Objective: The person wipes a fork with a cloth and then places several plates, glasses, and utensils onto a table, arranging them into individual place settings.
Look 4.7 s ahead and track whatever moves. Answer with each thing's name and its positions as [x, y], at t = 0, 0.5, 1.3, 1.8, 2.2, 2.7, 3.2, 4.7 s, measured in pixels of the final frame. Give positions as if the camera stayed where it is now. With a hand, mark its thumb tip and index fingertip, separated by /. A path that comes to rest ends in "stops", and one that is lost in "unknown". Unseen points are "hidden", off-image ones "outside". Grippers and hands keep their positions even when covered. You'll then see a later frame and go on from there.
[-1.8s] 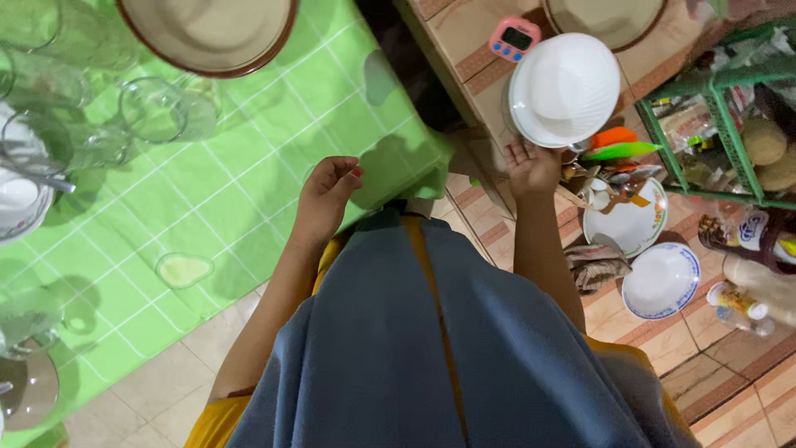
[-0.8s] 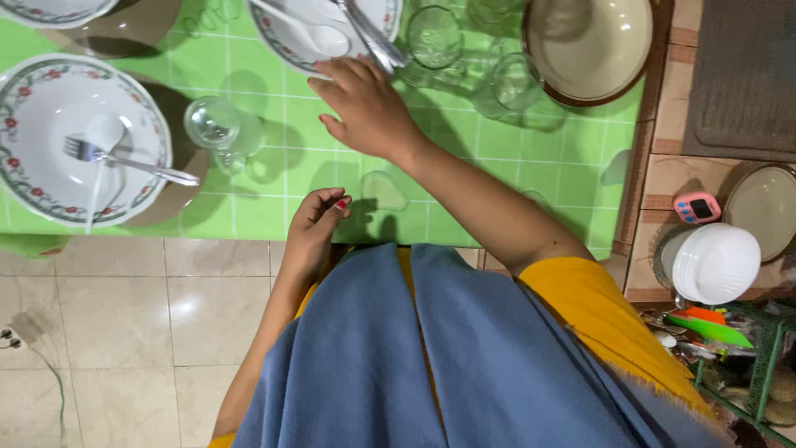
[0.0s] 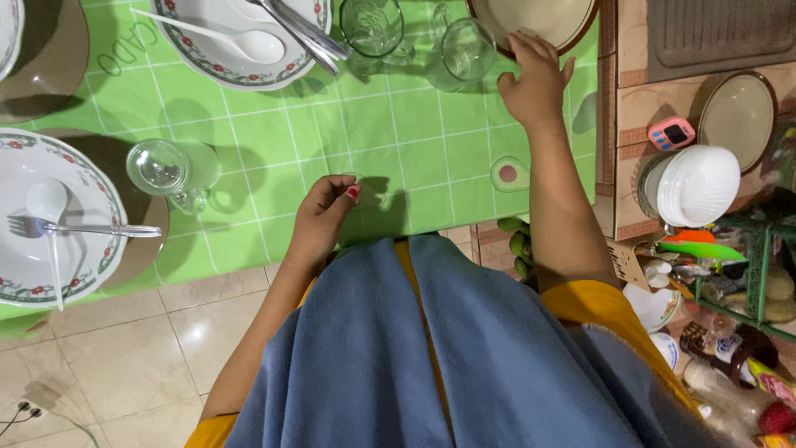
beige brown-rimmed plate: [532, 17] [527, 3] [512, 5] [524, 2] [542, 9] [565, 28] [622, 39] [261, 152]
white floral-rimmed bowl: [241, 32] [241, 32] [238, 16] [240, 52] [268, 125] [366, 172] [467, 146] [487, 48]
white plastic spoon: [234, 40] [234, 40] [226, 26] [232, 83] [254, 155] [333, 189] [412, 147] hidden
metal forks: [302, 32] [302, 32] [279, 22] [269, 64] [291, 142] [368, 195] [430, 176] [513, 186]
left hand: [350, 194]/[353, 183] [366, 192]/[368, 181] [220, 58]/[226, 65] [243, 121]/[230, 106] [259, 191]/[248, 182] [316, 228]/[305, 212] [383, 192]/[369, 169] [159, 178]/[186, 145]
right hand: [507, 74]/[513, 39] [511, 70]/[507, 47] [533, 58]/[523, 43] [563, 54]/[564, 31] [584, 41]/[600, 19] [612, 49]/[614, 30] [665, 67]/[669, 48] [369, 58]/[368, 34]

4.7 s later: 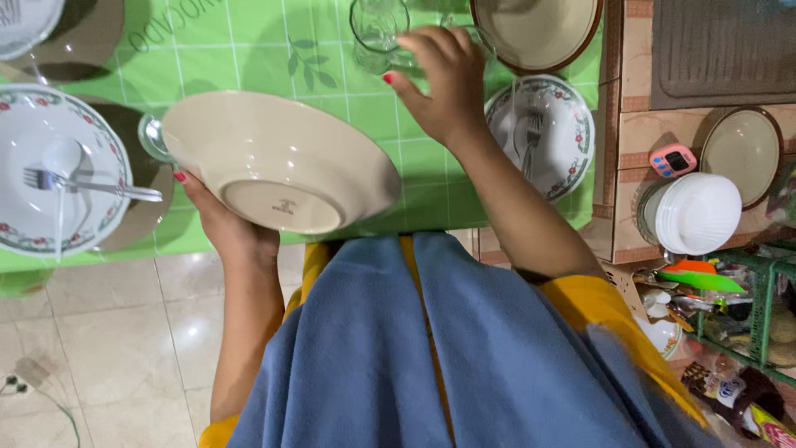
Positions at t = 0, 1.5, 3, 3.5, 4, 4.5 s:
beige brown-rimmed plate: [281, 162] [265, 137] [285, 17] outside outside outside
left hand: [177, 178]/[205, 144] [179, 187]/[207, 156] [226, 50]/[246, 31] [270, 16]/[284, 18] [317, 9]/[296, 33] [331, 17]/[309, 50]

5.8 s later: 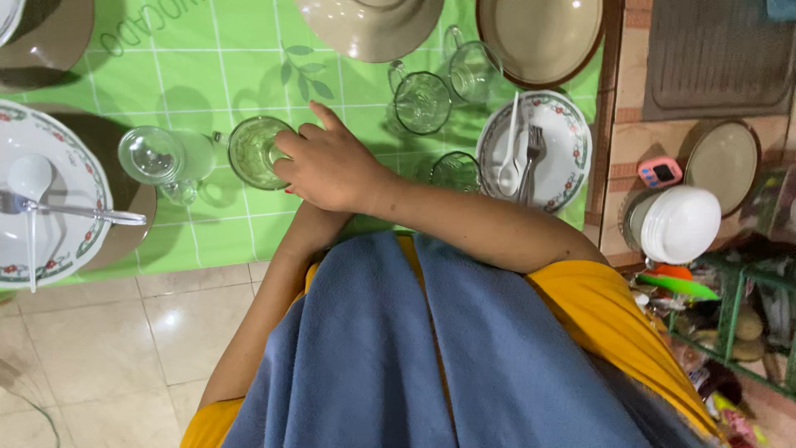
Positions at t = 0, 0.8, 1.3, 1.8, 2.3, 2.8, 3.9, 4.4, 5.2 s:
beige brown-rimmed plate: [541, 30] [541, 30] [541, 30] [541, 30] [541, 30] [541, 30] [541, 30] [541, 30] outside
small clear glass: [454, 174] [430, 170] [281, 3] hidden hidden hidden hidden hidden hidden
clear glass mug: [474, 70] [474, 70] [474, 70] [474, 70] [474, 70] [474, 70] [311, 181] [290, 183] [272, 191]
faceted clear glass mug: [420, 102] [420, 102] [420, 102] [420, 102] [377, 109] [228, 35] [210, 30] stops
green-tinted glass mug: [261, 152] [255, 132] [280, 149] [286, 166] [274, 166] [260, 159] [221, 114] stops
left hand: [357, 198]/[355, 179] [293, 197]/[277, 208] [323, 171]/[244, 111] [327, 181]/[257, 129] [317, 178]/[241, 129] [308, 173]/[232, 125] [258, 164]/[210, 143] [293, 199]/[274, 182] [309, 204]/[245, 187]
right hand: [293, 190]/[297, 177] [422, 195]/[423, 138] [267, 16]/outside [270, 21]/outside [395, 144]/[354, 67] [271, 81]/outside [331, 221]/[283, 162] [329, 207]/[314, 143] [518, 25]/[521, 12]

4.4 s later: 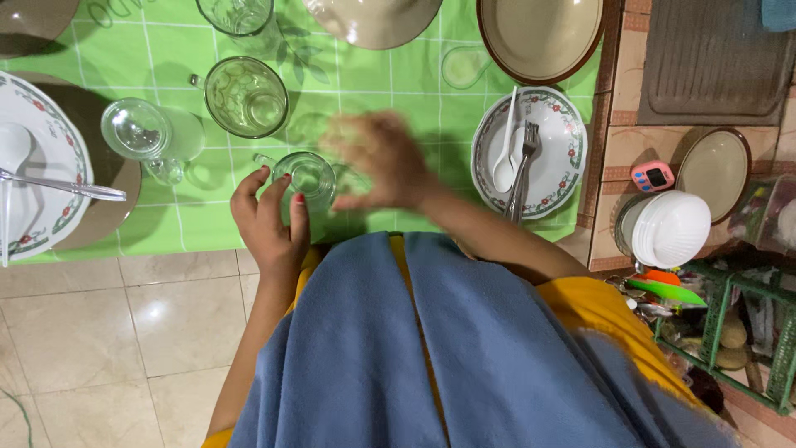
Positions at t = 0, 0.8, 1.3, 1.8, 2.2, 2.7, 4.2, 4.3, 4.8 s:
beige brown-rimmed plate: [372, 15] [372, 15] [372, 15] [372, 15] [372, 15] [372, 15] [387, 22] [389, 22] [386, 30]
beige brown-rimmed plate: [540, 27] [555, 10] [451, 123] [421, 158] [394, 152] stops
clear glass mug: [302, 182] [283, 195] stops
left hand: [301, 197]/[284, 178] [317, 203]/[255, 182] [393, 227]/[390, 216] [426, 237]/[427, 172] [403, 208]/[412, 170] [406, 216]/[419, 176] [406, 225]/[410, 171] stops
right hand: [337, 207]/[327, 142] [532, 39]/[535, 27] [492, 166]/[488, 130] [462, 186]/[445, 161] [433, 194]/[414, 183] [435, 205]/[429, 188] [400, 37]/[409, 1] [404, 38]/[409, 1] [414, 45]/[411, 4]

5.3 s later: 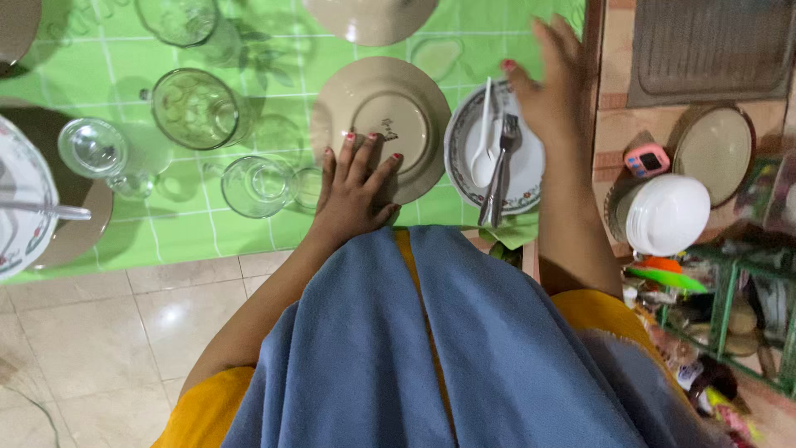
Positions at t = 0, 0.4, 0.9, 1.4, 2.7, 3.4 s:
white floral-rimmed bowl: [500, 146] [516, 143] [529, 153] [557, 159] [448, 14] [380, 4]
white plastic spoon: [484, 149] [484, 149] [484, 149] [498, 141] [474, 143] [474, 143]
metal forks: [499, 171] [499, 171] [499, 171] [493, 168] [478, 191] [478, 191]
right hand: [506, 67]/[536, 23] [546, 149]/[557, 146] [565, 147]/[575, 150] [593, 147]/[603, 157] outside outside

